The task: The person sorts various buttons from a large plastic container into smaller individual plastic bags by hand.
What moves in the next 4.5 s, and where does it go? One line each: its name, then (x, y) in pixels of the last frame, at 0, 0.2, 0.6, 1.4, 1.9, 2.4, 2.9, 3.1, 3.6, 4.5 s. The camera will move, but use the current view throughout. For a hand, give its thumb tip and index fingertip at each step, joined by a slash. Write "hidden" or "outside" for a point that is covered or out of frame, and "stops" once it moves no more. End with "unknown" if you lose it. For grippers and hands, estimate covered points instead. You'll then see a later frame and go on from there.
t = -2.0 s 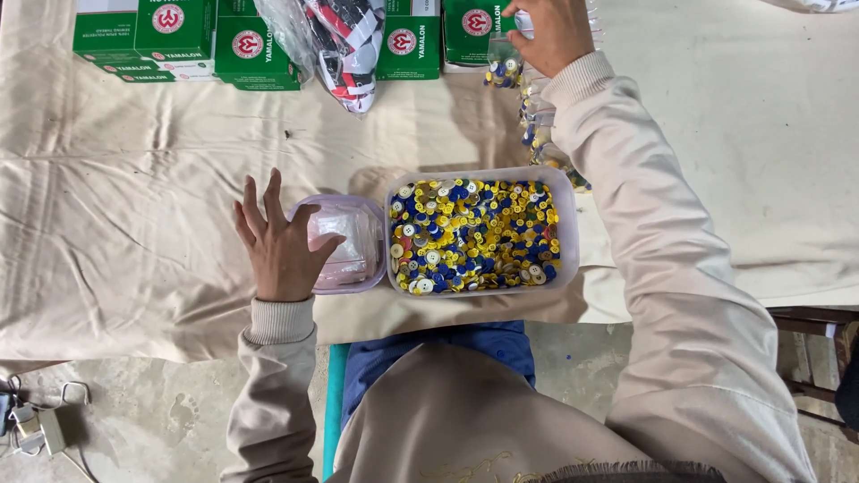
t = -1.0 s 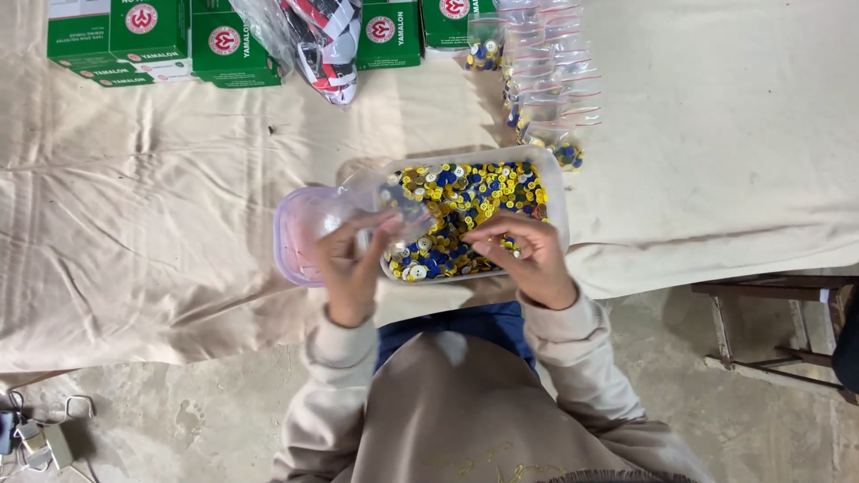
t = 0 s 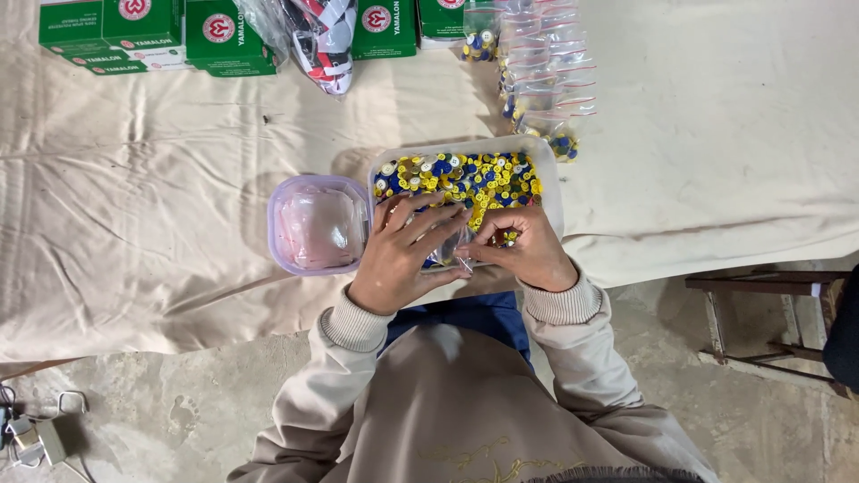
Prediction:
small clear zip bag: (452, 250) (456, 246) (455, 236) (455, 229) (456, 233) (461, 218) (447, 209) (448, 211) (460, 220) (455, 217)
left hand: (465, 269)/(468, 220) (469, 258)/(462, 214) (463, 245)/(459, 206) (464, 238)/(460, 207) (447, 226)/(451, 196) (467, 221)/(466, 202) (458, 214)/(440, 187) (463, 223)/(441, 190) (477, 233)/(455, 197) (470, 228)/(449, 194)
right hand: (456, 250)/(470, 251) (464, 240)/(469, 242) (470, 231)/(466, 221) (460, 227)/(458, 223) (460, 243)/(464, 221) (461, 221)/(470, 207) (504, 237)/(503, 232) (495, 241)/(499, 238) (494, 206)/(498, 198) (512, 237)/(523, 232)

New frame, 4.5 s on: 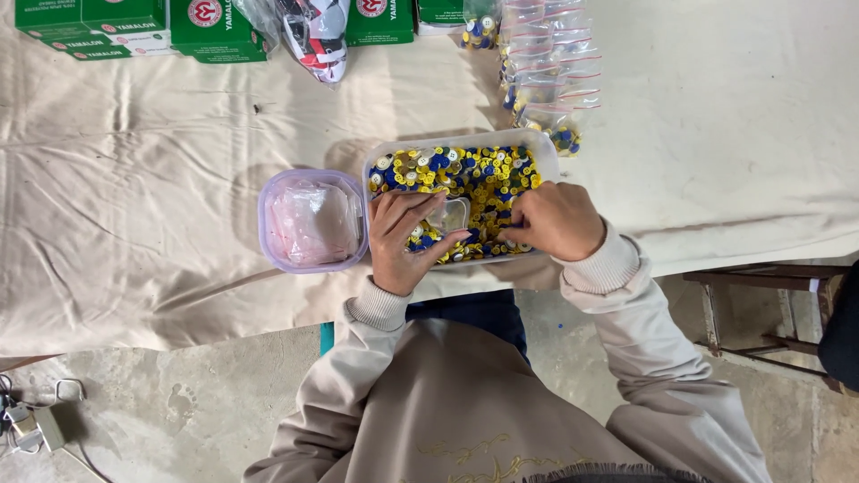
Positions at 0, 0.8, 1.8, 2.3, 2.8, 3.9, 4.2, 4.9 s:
pinch of blue and pale buttons: hidden (494, 208) (471, 205) hidden hidden hidden hidden hidden
pinch of yellow buttons: hidden hidden hidden hidden hidden (505, 198) (479, 202) (467, 210)
right hand: (509, 234)/(521, 229) (500, 211)/(495, 202) (471, 206)/(473, 195) (478, 189)/(480, 180) (463, 242)/(464, 229) (500, 204)/(501, 197) (475, 210)/(477, 200) (465, 216)/(467, 196)

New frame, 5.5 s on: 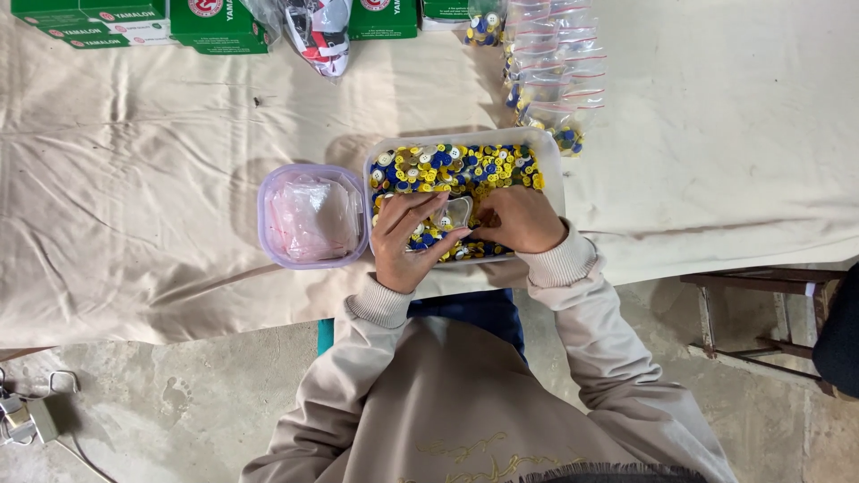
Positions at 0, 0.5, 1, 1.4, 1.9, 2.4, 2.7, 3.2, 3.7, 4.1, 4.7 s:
right hand: (477, 229)/(480, 220) (465, 233)/(474, 225) (477, 217)/(476, 202) (489, 215)/(488, 194) (477, 218)/(472, 197) (473, 217)/(469, 199) (472, 216)/(469, 200) (471, 214)/(471, 201) (461, 217)/(469, 203) (462, 216)/(469, 203) (477, 182)/(478, 168)

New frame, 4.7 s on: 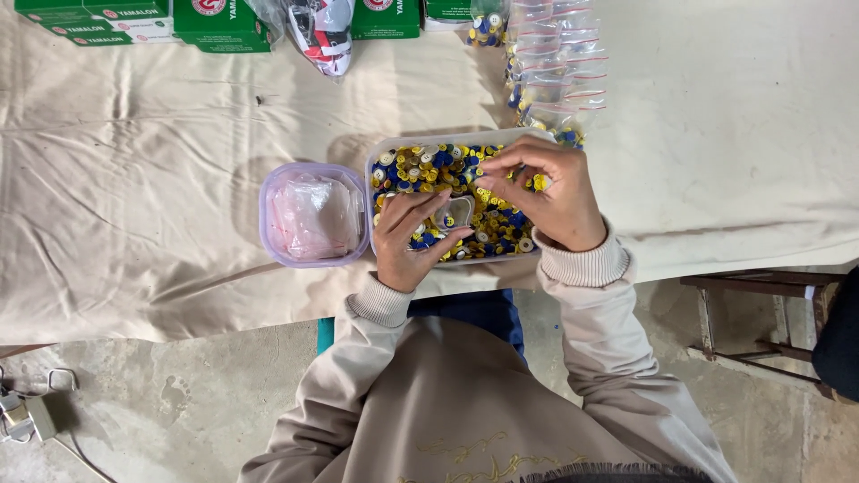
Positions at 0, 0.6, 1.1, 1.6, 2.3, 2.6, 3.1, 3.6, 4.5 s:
pinch of white and yellow buttons: hidden hidden hidden hidden (476, 216) (466, 213) (462, 203) hidden hidden
right hand: (479, 181)/(480, 167) (475, 230)/(481, 226) (478, 230)/(472, 217) (484, 220)/(483, 213) (478, 221)/(476, 205) (472, 219)/(468, 203) (465, 207)/(466, 193) (465, 201)/(465, 174) (472, 207)/(468, 204)

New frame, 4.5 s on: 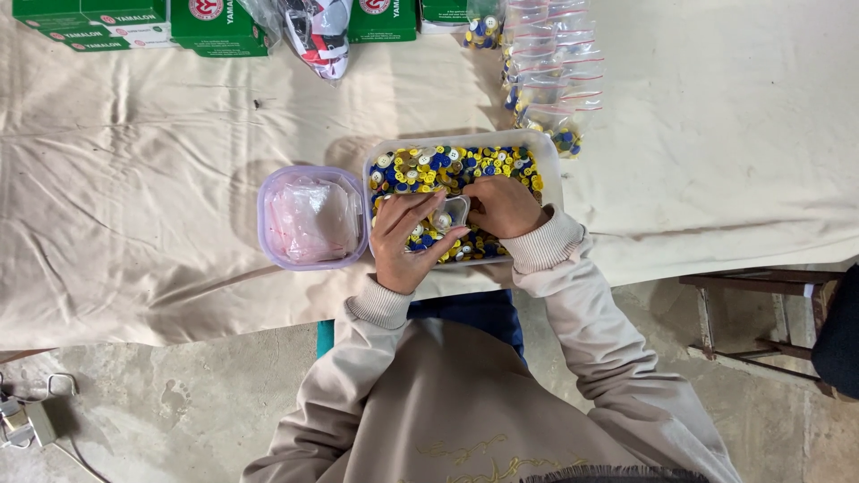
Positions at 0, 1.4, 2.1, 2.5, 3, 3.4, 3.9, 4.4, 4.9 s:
yellow button: hidden hidden hidden hidden hidden (489, 192) (461, 202) (463, 204) hidden
right hand: (469, 208)/(466, 206) (453, 204)/(454, 196) (474, 194)/(475, 185) (487, 213)/(492, 205) (474, 219)/(475, 216) (491, 198)/(488, 185) (464, 205)/(464, 196) (465, 205)/(466, 188) (470, 194)/(478, 151)

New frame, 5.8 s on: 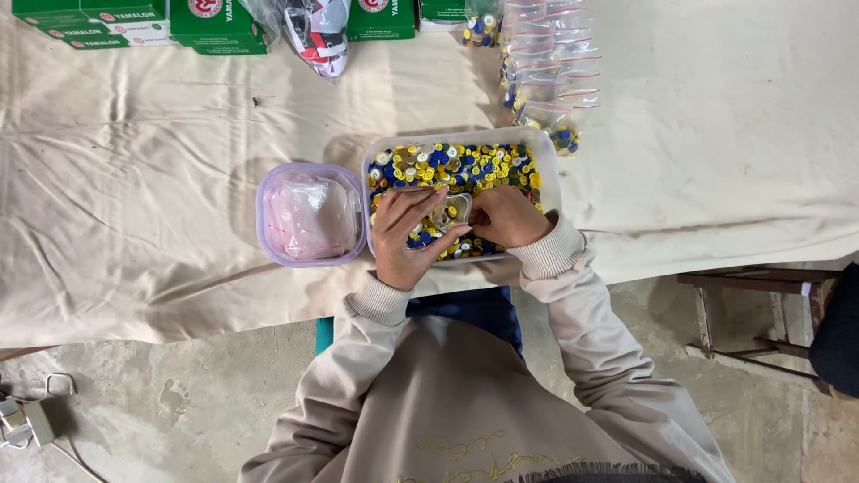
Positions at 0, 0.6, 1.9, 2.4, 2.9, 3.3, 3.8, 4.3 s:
small clear zip bag: (452, 209) (452, 210) (451, 209) (450, 210) (448, 210) (444, 212) (465, 196) (471, 197)
left hand: (464, 224)/(443, 190) (463, 225)/(444, 192) (463, 222)/(444, 191) (463, 222)/(445, 194) (462, 220)/(442, 189) (463, 219)/(441, 181) (487, 221)/(473, 214) (491, 215)/(501, 199)
right hand: (468, 225)/(471, 221) (470, 215)/(468, 210) (468, 217)/(467, 213) (464, 210)/(467, 190) (456, 216)/(457, 190) (455, 207)/(453, 202) (463, 205)/(463, 183) (471, 186)/(472, 180)

